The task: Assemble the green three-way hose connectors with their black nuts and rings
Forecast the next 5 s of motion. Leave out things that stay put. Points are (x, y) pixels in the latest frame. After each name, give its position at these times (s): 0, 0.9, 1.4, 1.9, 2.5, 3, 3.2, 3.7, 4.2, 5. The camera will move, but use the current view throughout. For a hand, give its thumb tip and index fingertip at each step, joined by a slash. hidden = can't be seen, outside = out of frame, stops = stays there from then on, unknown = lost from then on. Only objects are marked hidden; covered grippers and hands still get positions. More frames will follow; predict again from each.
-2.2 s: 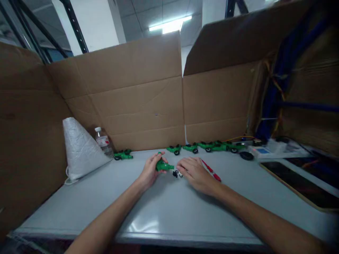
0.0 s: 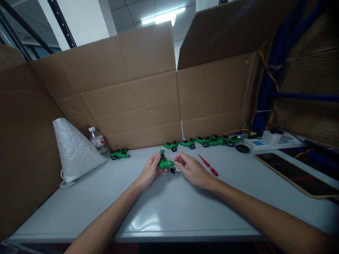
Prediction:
green three-way plastic body: (165, 163) (173, 167) (168, 162) (169, 161) (167, 175) (172, 188) (172, 188) (172, 188) (172, 188) (173, 180)
small black plastic fitting: (173, 171) (173, 171) (173, 171) (173, 171) (173, 171) (173, 171) (173, 171) (173, 171) (176, 170) (182, 164)
left hand: (162, 154)/(167, 153) (173, 163)/(176, 156) (163, 154)/(165, 154) (161, 155)/(161, 147) (158, 164)/(167, 168) (158, 164)/(162, 166) (160, 164)/(163, 168) (160, 161)/(162, 162) (164, 161)/(166, 168) (177, 193)/(174, 180)
right hand: (176, 163)/(176, 164) (174, 164)/(176, 168) (175, 164)/(173, 160) (177, 161)/(176, 160) (174, 172)/(171, 171) (179, 180)/(178, 183) (179, 170)/(178, 173) (185, 169)/(172, 171) (179, 174)/(174, 173) (183, 167)/(180, 165)

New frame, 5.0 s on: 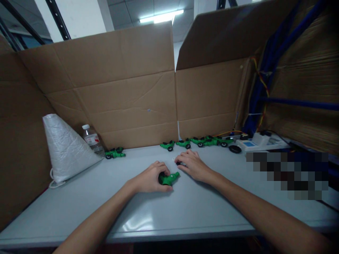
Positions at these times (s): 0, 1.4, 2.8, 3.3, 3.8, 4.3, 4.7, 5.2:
green three-way plastic body: (169, 179) (163, 171) (164, 171) stops
small black plastic fitting: (179, 164) (178, 167) (178, 159) (181, 162) (184, 158) (181, 160) stops
left hand: (173, 192)/(170, 179) (169, 181)/(164, 170) (165, 180)/(169, 170) (164, 180)/(168, 172) (169, 182)/(169, 170) (168, 182)/(169, 171) (167, 176)/(170, 171) (169, 178)/(170, 171)
right hand: (179, 167)/(176, 165) (176, 169)/(173, 169) (177, 153)/(174, 159) (175, 155)/(182, 165) (178, 152)/(184, 161) (177, 153)/(178, 160) (177, 154)/(178, 161) (176, 154)/(177, 162)

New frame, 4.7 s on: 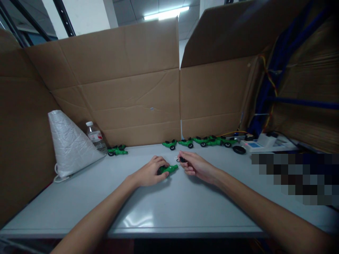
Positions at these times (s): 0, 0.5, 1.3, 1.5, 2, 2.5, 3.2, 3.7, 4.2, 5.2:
green three-way plastic body: (168, 169) (169, 170) (169, 171) (168, 170) (169, 172) (169, 172) (168, 172) (167, 172) (168, 173) (171, 178)
small black plastic fitting: (183, 159) (183, 160) (182, 162) (179, 160) (173, 167) (172, 168) hidden hidden hidden (174, 174)
left hand: (169, 175)/(172, 169) (171, 176)/(171, 170) (173, 181)/(171, 170) (171, 178)/(170, 170) (171, 181)/(173, 171) (172, 181)/(173, 170) (171, 181)/(173, 168) (171, 185)/(171, 165) (171, 185)/(170, 160) (168, 187)/(173, 159)
right hand: (179, 152)/(180, 160) (179, 153)/(179, 161) (178, 154)/(179, 162) (178, 154)/(179, 160) (174, 166)/(175, 168) (174, 167)/(174, 169) (174, 169)/(174, 172) (173, 171)/(174, 173) (172, 171)/(171, 173) (172, 175)/(172, 179)

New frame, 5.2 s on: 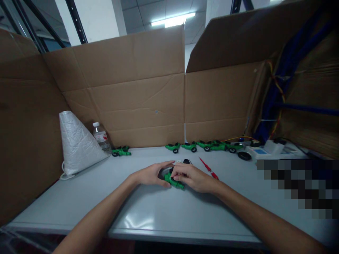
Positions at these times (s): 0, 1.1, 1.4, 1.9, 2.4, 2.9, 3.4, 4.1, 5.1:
green three-way plastic body: (173, 181) (170, 173) (170, 173) (171, 174) (170, 174) (171, 176) (170, 176) (171, 173) (168, 168)
small black plastic fitting: (176, 177) hidden hidden hidden (180, 173) (179, 173) (177, 172) (175, 170) (171, 164)
left hand: (170, 189)/(176, 162) (174, 186)/(175, 159) (173, 187)/(176, 160) (173, 186)/(176, 160) (172, 185)/(174, 158) (168, 186)/(172, 160) (171, 189)/(172, 161) (173, 184)/(170, 158) (169, 177)/(166, 155)
right hand: (174, 178)/(174, 182) (175, 172)/(177, 174) (176, 175)/(177, 173) (177, 175)/(176, 174) (175, 174)/(176, 175) (175, 175)/(176, 175) (173, 176)/(177, 174) (178, 163)/(179, 166) (182, 168)/(182, 169)

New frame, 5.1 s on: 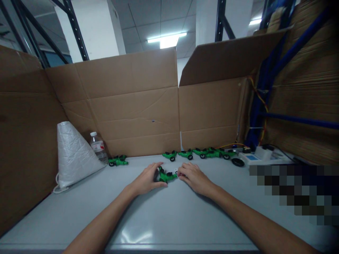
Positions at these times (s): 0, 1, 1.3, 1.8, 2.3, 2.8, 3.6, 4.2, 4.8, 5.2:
green three-way plastic body: (166, 177) (174, 185) (177, 189) (177, 192) (177, 188) (176, 190) (175, 190) (179, 188) stops
small black plastic fitting: (169, 174) (177, 182) (180, 187) (180, 188) (179, 185) (178, 186) (178, 186) (180, 181) stops
purple-handled screwdriver: hidden hidden hidden hidden hidden (196, 182) (189, 170) (183, 160) (185, 157) (179, 164)
left hand: (167, 187)/(164, 164) (173, 196)/(172, 176) (176, 203)/(177, 179) (176, 205)/(177, 181) (175, 201)/(173, 179) (169, 177)/(170, 179) (169, 182)/(171, 179) (175, 188)/(172, 185) (178, 192)/(174, 187) (177, 190)/(175, 188)
right hand: (180, 177)/(180, 178) (176, 171)/(177, 174) (175, 175)/(176, 178) (174, 179)/(175, 181) (179, 169)/(178, 171) (195, 166)/(196, 165) (189, 175)/(191, 175) (184, 161)/(181, 163) (184, 158)/(183, 161) (179, 165)/(177, 167)

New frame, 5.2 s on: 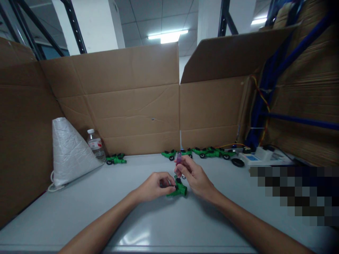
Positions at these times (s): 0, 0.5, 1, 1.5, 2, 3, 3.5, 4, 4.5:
green three-way plastic body: (180, 190) (180, 191) (178, 187) (178, 190) (181, 192) (183, 194) (183, 195) (183, 195) (184, 197)
purple-handled screwdriver: (179, 164) (177, 167) (182, 161) (178, 174) (178, 174) (182, 166) (179, 169) stops
left hand: (177, 190)/(174, 188) (178, 190)/(175, 189) (177, 189)/(175, 188) (175, 189)/(175, 187) (177, 191)/(177, 189) (178, 191)/(178, 189) (178, 190)/(178, 191) (178, 190)/(177, 191) (180, 193)/(178, 194)
right hand: (179, 165)/(177, 167) (178, 169)/(178, 169) (181, 165)/(182, 164) (178, 177)/(179, 182) (177, 176)/(179, 180) (178, 165)/(176, 167) (176, 169)/(175, 170) (175, 167)/(170, 160) (176, 167)/(179, 167)

